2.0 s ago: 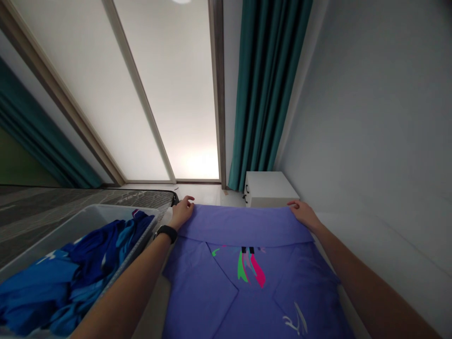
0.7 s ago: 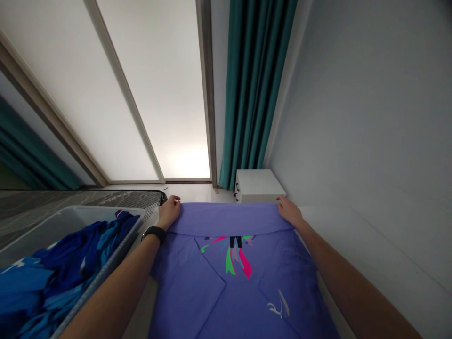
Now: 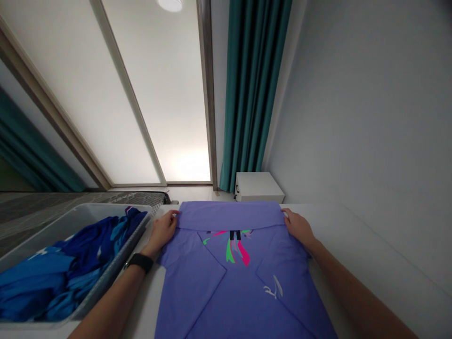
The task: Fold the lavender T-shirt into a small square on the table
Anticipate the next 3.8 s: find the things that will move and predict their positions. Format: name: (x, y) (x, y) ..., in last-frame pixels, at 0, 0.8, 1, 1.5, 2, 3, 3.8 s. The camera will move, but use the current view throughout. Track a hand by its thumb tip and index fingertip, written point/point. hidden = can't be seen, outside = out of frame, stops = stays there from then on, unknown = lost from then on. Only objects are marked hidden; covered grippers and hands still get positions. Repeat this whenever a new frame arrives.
lavender T-shirt: (237, 263) (236, 271) stops
left hand: (175, 218)/(179, 214) (203, 236)/(201, 222) (201, 239)/(200, 224) (199, 244)/(198, 228) (200, 244)/(199, 228) (171, 233)/(174, 228) (170, 232)/(174, 227)
right hand: (285, 217)/(282, 212) (261, 235)/(263, 221) (261, 238)/(264, 223) (262, 242)/(264, 226) (264, 243)/(265, 228) (290, 224)/(283, 217) (293, 228)/(287, 222)

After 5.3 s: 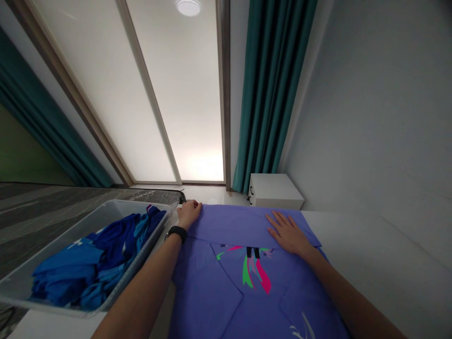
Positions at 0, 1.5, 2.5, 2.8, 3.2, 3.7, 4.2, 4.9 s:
lavender T-shirt: (254, 275) (251, 274) (253, 275) (253, 276) (254, 280) (258, 284) (255, 280) (255, 280)
left hand: (200, 204)/(199, 208) (199, 202)/(198, 207) (195, 206)/(195, 210) (193, 213)/(192, 216) (191, 220)/(191, 225) (183, 233)/(187, 229) (185, 235)/(192, 230) (185, 238)/(191, 228)

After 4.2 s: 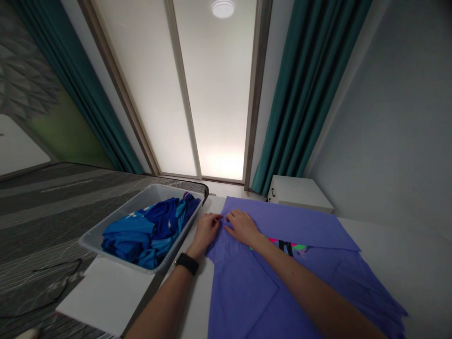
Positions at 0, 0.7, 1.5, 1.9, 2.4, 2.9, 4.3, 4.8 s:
left hand: (217, 221)/(223, 218) (218, 225)/(222, 216) (219, 224)/(221, 223) (219, 224)/(221, 223) (244, 222)/(241, 208) (270, 229)/(266, 213) (329, 259)/(326, 240) (331, 256)/(324, 235)
right hand: (226, 226)/(227, 221) (233, 221)/(228, 220) (247, 223)/(240, 220) (275, 235)/(267, 230) (302, 234)/(299, 222) (317, 239)/(308, 226) (356, 239)/(356, 244) (354, 239)/(347, 235)

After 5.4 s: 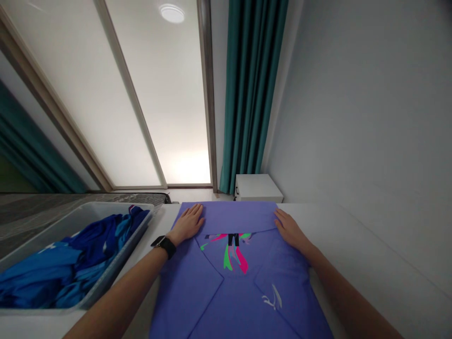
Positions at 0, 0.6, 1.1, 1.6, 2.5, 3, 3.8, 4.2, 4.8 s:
lavender T-shirt: (234, 266) (234, 266) (234, 266) (235, 263) (234, 262) (234, 261) (235, 264) (236, 272) (237, 296)
left hand: (203, 219)/(204, 207) (203, 217)/(202, 206) (192, 211)/(189, 204) (189, 204)/(191, 205) (190, 202)/(189, 205) (190, 203)/(189, 205) (183, 195)/(183, 197) (175, 200)/(177, 201) (162, 235)/(163, 233)
right hand: (276, 220)/(271, 212) (255, 213)/(256, 204) (255, 214)/(256, 204) (255, 213)/(257, 204) (270, 201)/(266, 201) (265, 203)/(264, 204) (273, 197)/(270, 197) (281, 202)/(279, 203) (297, 231)/(296, 232)

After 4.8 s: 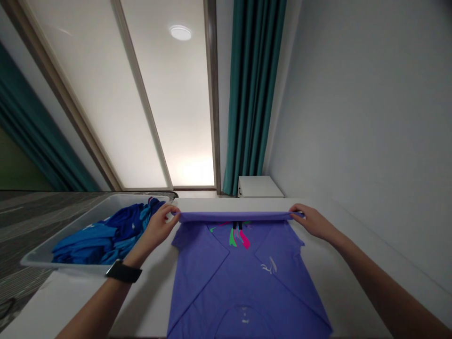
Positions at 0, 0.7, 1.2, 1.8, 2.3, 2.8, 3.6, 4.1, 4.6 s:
lavender T-shirt: (240, 266) (241, 275) (243, 278) (242, 276) (240, 277) (239, 276) (240, 277) (244, 276) (245, 272)
left hand: (180, 215)/(180, 215) (178, 253)/(180, 253) (178, 253)/(180, 253) (179, 251)/(182, 250) (178, 257)/(182, 254) (187, 262)/(189, 241) (186, 263)/(188, 245) stops
right hand: (290, 214)/(289, 216) (296, 254)/(291, 253) (298, 254)/(293, 253) (302, 249)/(296, 248) (310, 255)/(303, 250) (312, 253)/(307, 253) (314, 255)/(307, 256) (243, 246)/(234, 240) (195, 252)/(194, 249)

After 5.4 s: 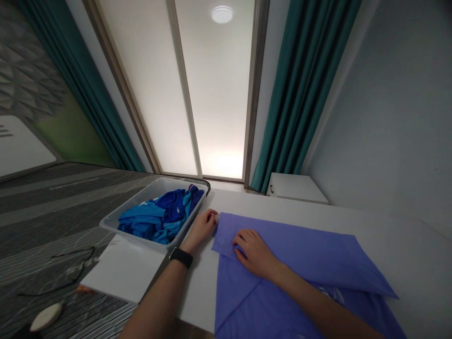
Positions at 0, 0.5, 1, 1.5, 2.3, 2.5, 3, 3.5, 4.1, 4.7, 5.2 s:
left hand: (214, 215)/(219, 216) (214, 216)/(219, 215) (214, 218)/(218, 217) (214, 217)/(218, 215) (222, 212)/(225, 210) (222, 211)/(224, 209) (222, 211)/(224, 208) (221, 211)/(224, 208) (215, 216)/(219, 213) (217, 237)/(219, 231) (208, 228)/(212, 226)
right hand: (238, 249)/(234, 247) (223, 242)/(223, 244) (228, 230)/(232, 233) (226, 239)/(226, 242) (224, 250)/(222, 245) (225, 248)/(224, 249) (223, 248)/(224, 251) (226, 249)/(224, 249) (236, 255)/(234, 258) (247, 260)/(237, 259) (225, 237)/(224, 237)

